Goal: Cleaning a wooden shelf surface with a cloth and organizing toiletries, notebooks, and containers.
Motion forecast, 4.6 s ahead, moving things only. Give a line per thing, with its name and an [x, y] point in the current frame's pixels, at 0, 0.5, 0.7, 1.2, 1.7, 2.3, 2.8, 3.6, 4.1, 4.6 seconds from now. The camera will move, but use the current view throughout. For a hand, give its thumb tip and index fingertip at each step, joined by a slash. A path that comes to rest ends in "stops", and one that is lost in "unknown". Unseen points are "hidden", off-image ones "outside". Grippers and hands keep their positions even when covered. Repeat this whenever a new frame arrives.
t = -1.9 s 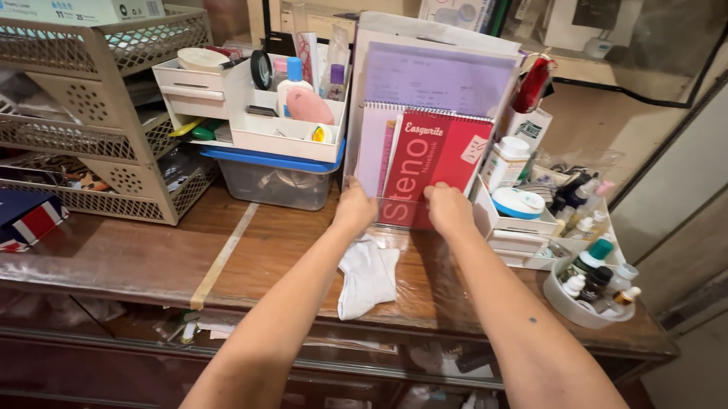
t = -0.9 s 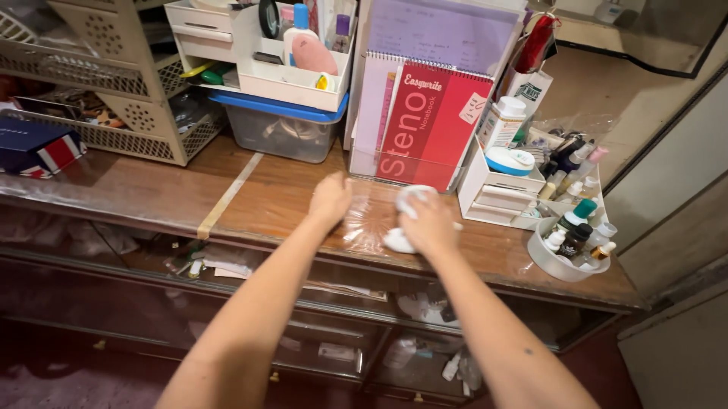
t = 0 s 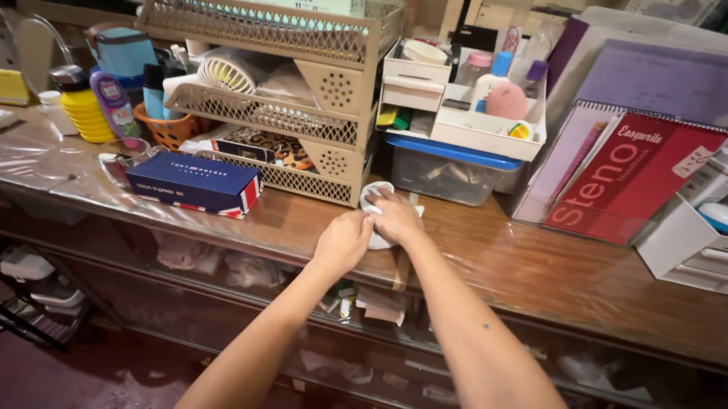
white cloth: [382, 214] [365, 228] [323, 244] [279, 246] [476, 245] [480, 257] stops
white desk organizer with toiletries and pink sponge: [464, 105] [464, 105] [464, 105] [464, 105] [464, 105] [451, 102] [442, 102] [439, 128] [456, 154] [566, 266]
left hand: [370, 217]/[366, 221] [338, 211]/[334, 213] [296, 209]/[293, 211] [303, 208]/[295, 214] [413, 172]/[412, 181] [397, 121]/[371, 133] [387, 126]/[366, 134] [383, 169]/[367, 142] [386, 190]/[367, 162] [465, 276]/[435, 235]
right hand: [370, 215]/[368, 196] [353, 234]/[357, 210] [303, 240]/[308, 217] [267, 254]/[275, 237] [469, 241]/[469, 221] [515, 128]/[503, 142] [509, 137]/[497, 139] [516, 157]/[506, 135] [548, 195]/[540, 163] [651, 301]/[642, 269]

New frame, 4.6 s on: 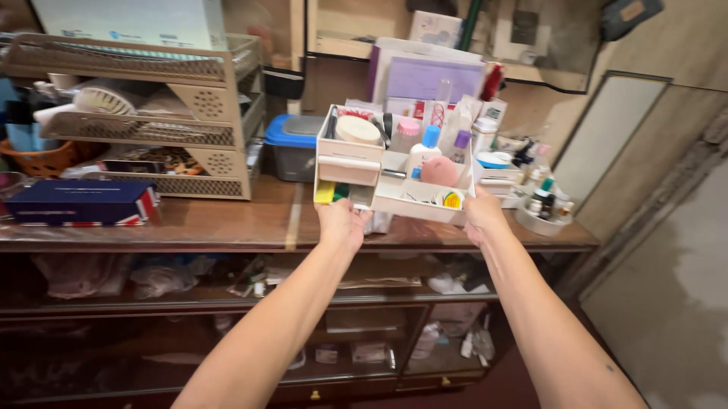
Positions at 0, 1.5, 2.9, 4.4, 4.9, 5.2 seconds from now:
white cloth: [378, 223] [378, 223] [378, 223] [377, 212] [355, 195] [334, 170]
white desk organizer with toiletries and pink sponge: [395, 172] [467, 209] [466, 209] [456, 206] [473, 218] [483, 217]
left hand: [353, 202]/[332, 184] [440, 242]/[419, 231] [429, 246]/[425, 248] [380, 180]/[376, 166] [422, 207]/[415, 167] [374, 155]/[368, 142]
right hand: [457, 198]/[451, 182] [517, 226]/[511, 209] [530, 203]/[532, 191] [368, 211]/[375, 191] [376, 208]/[381, 192] [358, 176]/[356, 162]

